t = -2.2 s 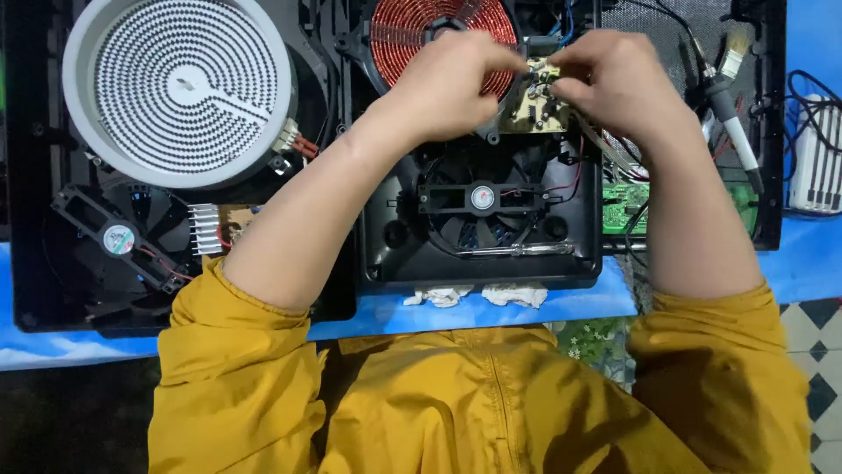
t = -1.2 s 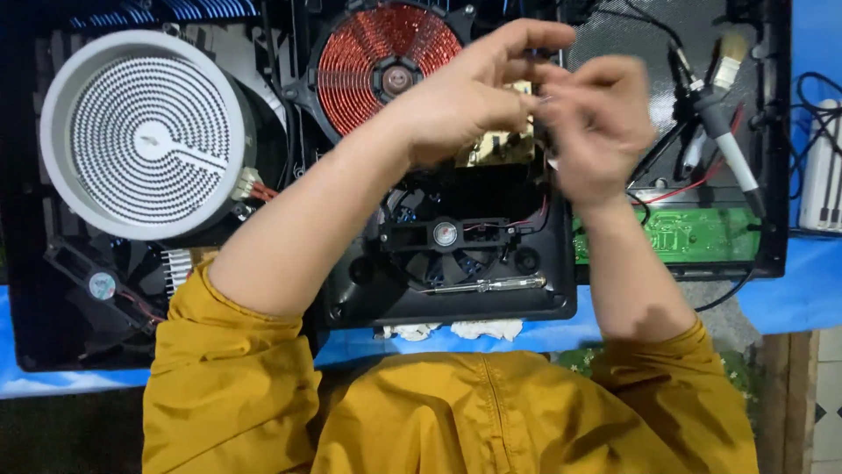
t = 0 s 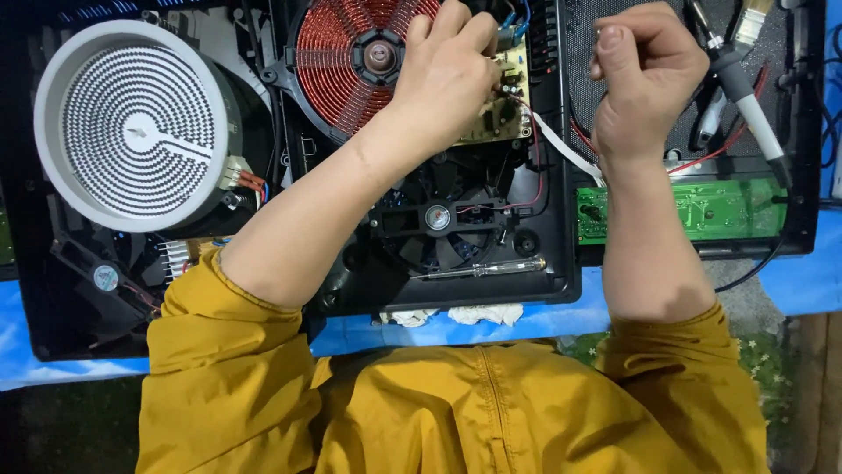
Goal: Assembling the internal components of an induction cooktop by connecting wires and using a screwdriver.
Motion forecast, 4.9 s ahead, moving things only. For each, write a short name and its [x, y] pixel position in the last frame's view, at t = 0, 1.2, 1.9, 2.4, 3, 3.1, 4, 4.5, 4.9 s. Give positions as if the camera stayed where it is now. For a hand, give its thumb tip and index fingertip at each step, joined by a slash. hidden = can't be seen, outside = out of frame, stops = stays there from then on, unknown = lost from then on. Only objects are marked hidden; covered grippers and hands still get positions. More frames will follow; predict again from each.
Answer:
small metal screw: [597, 30] [576, 40] [564, 46] [558, 50] [553, 51] [554, 52] [557, 49] [550, 50] [544, 58]
left hand: [475, 86]/[480, 81] [487, 86]/[481, 81] [481, 81]/[480, 84] [471, 89]/[474, 92] [468, 99]/[473, 95] [480, 95]/[482, 92] [475, 87]/[486, 79] [487, 74]/[492, 70] [495, 80]/[498, 73]
right hand: [610, 20]/[601, 31] [585, 29]/[578, 39] [576, 36]/[570, 43] [564, 42]/[562, 48] [559, 46]/[559, 51] [560, 45]/[559, 52] [565, 42]/[561, 47] [556, 46]/[554, 49] [548, 51]/[545, 55]

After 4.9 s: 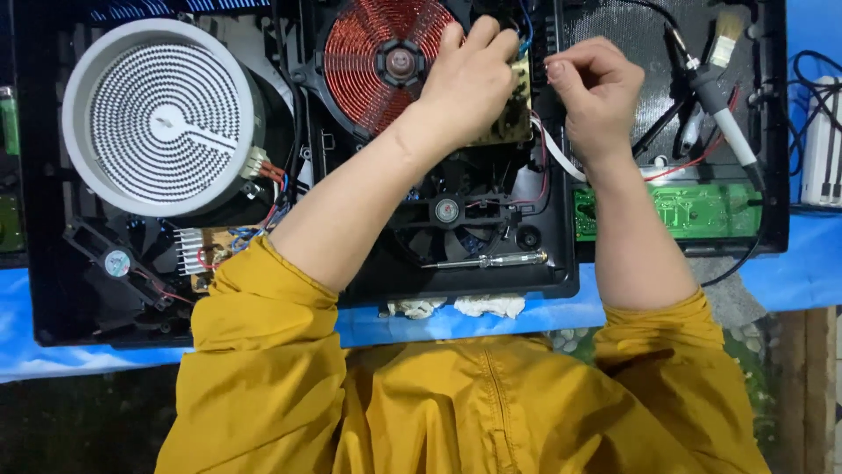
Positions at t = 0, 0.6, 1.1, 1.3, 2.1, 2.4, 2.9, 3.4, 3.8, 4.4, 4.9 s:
small metal screw: [547, 66] [612, 32] [690, 96] [677, 122] [555, 157] [549, 159] [549, 160] hidden hidden hidden hidden
left hand: [501, 86]/[504, 81] [482, 85]/[503, 74] [479, 87]/[501, 83] [471, 93]/[498, 85] [477, 87]/[484, 99] [468, 84]/[478, 104] [461, 84]/[470, 101] [492, 91]/[496, 93] [481, 91]/[498, 90] [478, 107]/[487, 105] [496, 99]/[492, 101]
right hand: [550, 60]/[548, 63] [621, 22]/[614, 30] [698, 86]/[690, 94] [685, 114]/[676, 121] [560, 149]/[559, 150] [553, 153]/[555, 153] [553, 153]/[554, 153] [521, 160]/[525, 165] [536, 118]/[534, 123] [534, 129]/[532, 134] [536, 128]/[535, 135]

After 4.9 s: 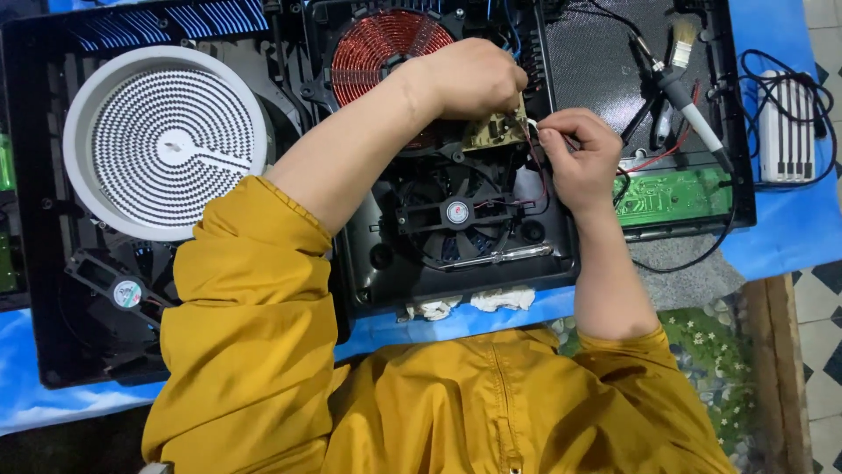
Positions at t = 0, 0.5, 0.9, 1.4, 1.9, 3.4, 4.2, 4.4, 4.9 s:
left hand: [497, 103]/[493, 105] [493, 95]/[495, 98] [489, 96]/[490, 103] [492, 99]/[494, 100] [491, 99]/[491, 103] [431, 171]/[449, 115] [510, 179]/[518, 108] [525, 176]/[535, 103] [533, 183]/[531, 102]
right hand: [544, 125]/[543, 132] [545, 123]/[543, 128] [544, 125]/[543, 129] [545, 124]/[544, 128] [544, 123]/[545, 129] [521, 142]/[524, 144] [530, 179]/[534, 181] [534, 179]/[540, 185] [536, 172]/[539, 177]

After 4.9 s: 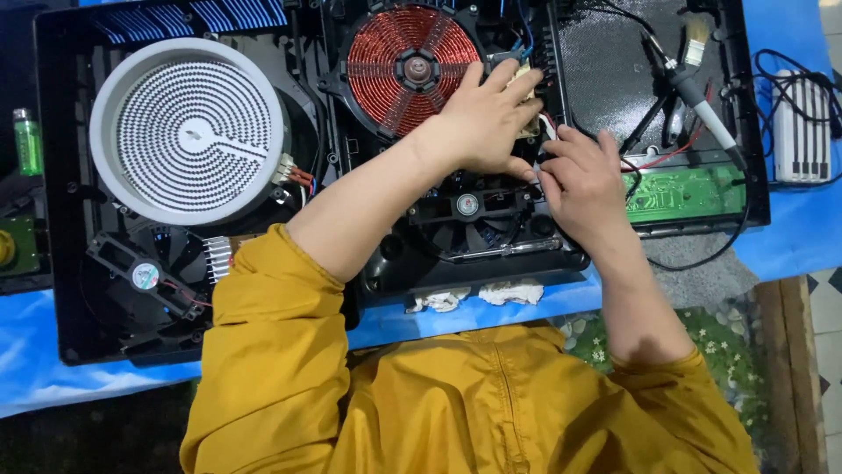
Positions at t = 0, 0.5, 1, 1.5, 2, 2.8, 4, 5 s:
copper induction coil: [417, 70] [419, 72] [428, 70] [447, 80] [451, 87] stops
left hand: [538, 178]/[538, 99] [411, 163]/[430, 87] [440, 137]/[467, 102] [474, 127]/[486, 117] [484, 128]/[490, 127] [383, 164]/[366, 124] [391, 155]/[371, 155] [392, 145]/[393, 127]
right hand: [542, 168]/[545, 173] [542, 173]/[542, 175] [539, 172]/[541, 174] [537, 172]/[540, 171] [541, 169]/[543, 171] [547, 160]/[549, 166] [547, 120]/[542, 118] [401, 143]/[407, 128]

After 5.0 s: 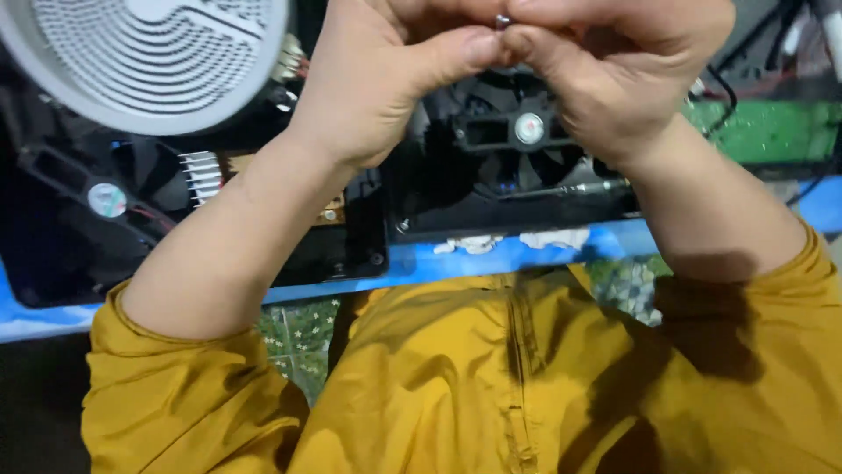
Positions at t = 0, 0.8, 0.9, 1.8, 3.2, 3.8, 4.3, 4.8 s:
clear-handled tester screwdriver: [566, 190] [566, 190] [569, 187] [638, 126] [475, 1] outside outside outside
small metal screw: [503, 21] [429, 12] hidden hidden hidden hidden hidden hidden
left hand: [498, 48]/[503, 16] [426, 16]/[417, 11] [428, 15]/[417, 10] [441, 32]/[440, 27] [430, 35]/[432, 45] [433, 32]/[430, 35] [442, 31]/[435, 34] [438, 27]/[439, 31]
right hand: [511, 45]/[517, 18] [614, 195]/[615, 177] [611, 195]/[610, 176] [732, 92]/[722, 80] [469, 2]/outside outside outside outside

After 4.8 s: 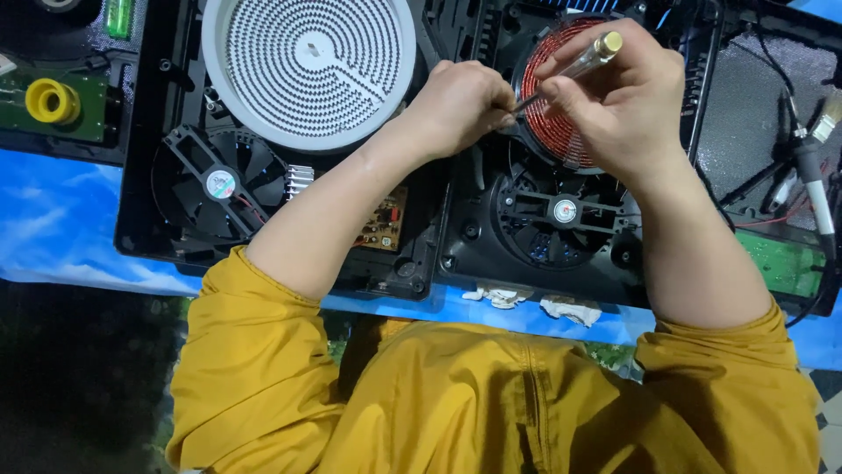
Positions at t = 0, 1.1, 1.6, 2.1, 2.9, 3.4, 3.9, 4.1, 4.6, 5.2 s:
clear-handled tester screwdriver: [566, 75] [568, 78] [560, 96] [598, 73] [598, 161] [597, 159] [619, 134] [620, 130] [617, 134] [586, 103]
left hand: [511, 120]/[511, 123] [509, 127]/[509, 125] [507, 130]/[508, 129] [510, 117]/[515, 116] [470, 153]/[471, 166] [483, 157]/[489, 167] [503, 125]/[501, 132] [508, 120]/[503, 129] [513, 128]/[503, 147] [509, 140]/[507, 137]
right hand: [540, 72]/[557, 61] [546, 76]/[559, 64] [535, 96]/[549, 82] [576, 72]/[589, 55] [575, 174]/[587, 156] [573, 174]/[586, 154] [603, 141]/[619, 123] [606, 138]/[622, 118] [604, 141]/[617, 124] [569, 109]/[583, 89]

